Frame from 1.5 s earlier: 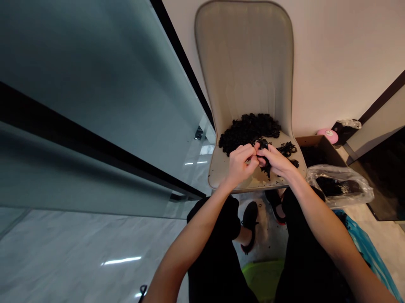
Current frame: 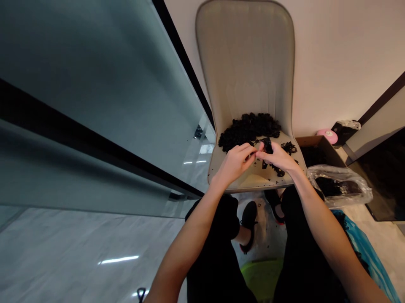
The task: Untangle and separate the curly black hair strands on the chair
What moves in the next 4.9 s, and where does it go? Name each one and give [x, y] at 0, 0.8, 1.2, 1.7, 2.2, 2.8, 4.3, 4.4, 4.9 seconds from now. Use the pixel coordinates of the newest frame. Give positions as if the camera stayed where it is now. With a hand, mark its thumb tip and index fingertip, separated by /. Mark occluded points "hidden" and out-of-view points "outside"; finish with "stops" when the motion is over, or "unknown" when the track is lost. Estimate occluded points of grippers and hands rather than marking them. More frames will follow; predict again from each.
left hand: [255, 154]/[256, 157] [253, 149]/[256, 147] [259, 151]/[259, 149] [257, 152]/[258, 154] [256, 155]/[258, 158] [251, 157]/[253, 154] [233, 134]/[234, 130] [237, 137]/[240, 138] [259, 149]/[257, 152]
right hand: [253, 153]/[260, 153] [257, 140]/[261, 148] [255, 142]/[258, 149] [254, 144]/[258, 150] [271, 130]/[267, 136] [266, 131]/[271, 138] [261, 143]/[260, 154] [263, 136]/[256, 147] [260, 130]/[246, 143]

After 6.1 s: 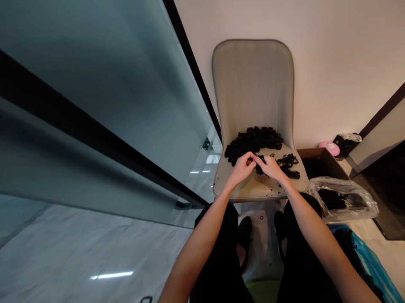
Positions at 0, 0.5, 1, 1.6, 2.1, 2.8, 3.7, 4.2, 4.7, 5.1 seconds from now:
tangled bunch of curly black strands: [259, 165] [258, 169] [259, 172] [256, 167] [260, 172] [256, 164] [258, 166] [260, 165] [254, 161] [252, 159]
left hand: [255, 162]/[256, 162] [256, 160]/[253, 165] [261, 163]/[255, 169] [256, 156]/[253, 163] [261, 162]/[259, 169] [252, 153]/[249, 162] [259, 159]/[257, 159] [260, 169]/[257, 174] [252, 153]/[250, 164] [242, 151]/[246, 158]
right hand: [254, 157]/[262, 167] [255, 155]/[265, 167] [254, 159]/[264, 168] [255, 151]/[259, 164] [252, 158]/[265, 168] [256, 150]/[259, 161] [255, 151]/[256, 166] [253, 160]/[261, 172] [254, 150]/[257, 165] [248, 158]/[252, 169]

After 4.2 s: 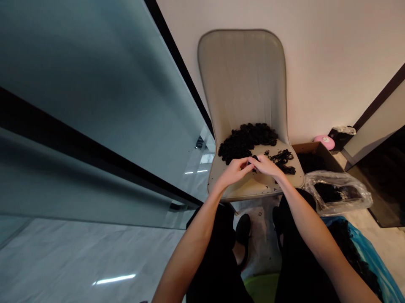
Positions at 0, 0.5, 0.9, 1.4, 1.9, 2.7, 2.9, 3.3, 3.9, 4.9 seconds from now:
tangled bunch of curly black strands: [254, 162] [247, 159] [246, 157] [249, 159] [250, 160] [255, 160] [256, 160] [254, 163] [255, 162] [252, 165]
left hand: [254, 166]/[251, 171] [245, 150]/[243, 161] [236, 149]/[240, 155] [229, 150]/[230, 147] [234, 148]/[233, 146] [253, 165]/[257, 158] [253, 158]/[250, 157] [254, 155]/[250, 161] [253, 154]/[248, 163] [248, 150]/[247, 158]
right hand: [247, 157]/[256, 169] [247, 147]/[251, 162] [242, 156]/[246, 167] [243, 156]/[246, 166] [251, 158]/[246, 156] [255, 150]/[256, 156] [259, 148]/[259, 158] [253, 149]/[253, 159] [256, 146]/[255, 156] [251, 148]/[251, 158]

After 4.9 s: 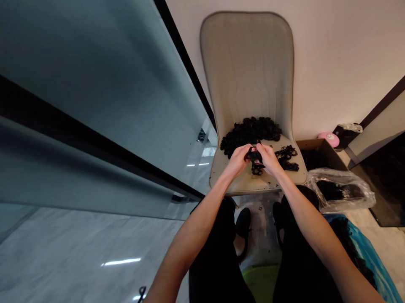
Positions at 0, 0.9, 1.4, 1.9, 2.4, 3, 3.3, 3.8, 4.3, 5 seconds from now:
tangled bunch of curly black strands: [256, 161] [252, 161] [257, 166] [254, 169] [255, 167] [258, 163] [259, 168] [259, 169] [258, 167] [260, 172]
left hand: [252, 145]/[251, 153] [245, 145]/[247, 145] [253, 156]/[252, 158] [231, 138]/[235, 143] [236, 140]/[238, 137] [255, 152]/[248, 156] [257, 153]/[250, 157] [258, 154]/[253, 161] [257, 148]/[256, 156] [254, 152]/[250, 152]
right hand: [255, 142]/[254, 153] [257, 141]/[259, 152] [250, 148]/[258, 161] [248, 147]/[251, 161] [252, 158]/[250, 157] [257, 143]/[258, 152] [253, 144]/[255, 158] [252, 147]/[257, 162] [256, 142]/[261, 159] [254, 143]/[258, 160]

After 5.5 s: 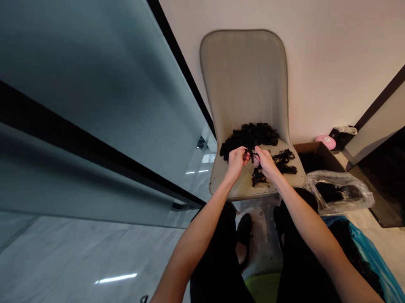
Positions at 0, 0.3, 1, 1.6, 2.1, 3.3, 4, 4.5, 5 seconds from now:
tangled bunch of curly black strands: [257, 171] [260, 175] [262, 174] [259, 178] [259, 178] [281, 206] [290, 210] [292, 217] [276, 188]
left hand: [243, 150]/[247, 154] [251, 153]/[253, 150] [259, 158]/[257, 159] [234, 147]/[233, 147] [237, 139]/[238, 136] [274, 207]/[286, 201] [258, 210]/[262, 204] [251, 212]/[254, 209] [262, 184]/[263, 185]
right hand: [255, 143]/[258, 160] [255, 147]/[257, 162] [256, 150]/[259, 161] [249, 154]/[254, 167] [252, 163]/[254, 166] [280, 196]/[274, 193] [294, 202]/[294, 201] [296, 208]/[296, 206] [276, 189]/[272, 186]

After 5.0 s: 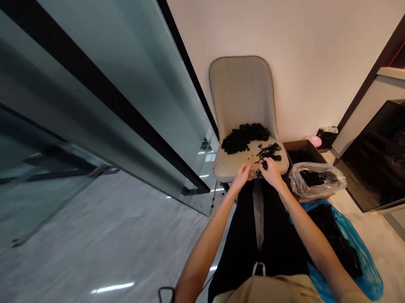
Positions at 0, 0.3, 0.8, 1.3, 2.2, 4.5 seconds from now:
tangled bunch of curly black strands: [263, 167] [265, 152] [264, 153] [264, 155] [265, 156] [269, 156]
left hand: [251, 165]/[253, 167] [264, 147]/[265, 149] [249, 155]/[250, 156] [250, 157]/[251, 157] [251, 161]/[253, 162] [268, 160]/[266, 152]
right hand: [262, 167]/[259, 165] [263, 157]/[262, 149] [262, 154]/[265, 143] [262, 154]/[263, 150] [263, 157]/[264, 152] [271, 145]/[269, 140]

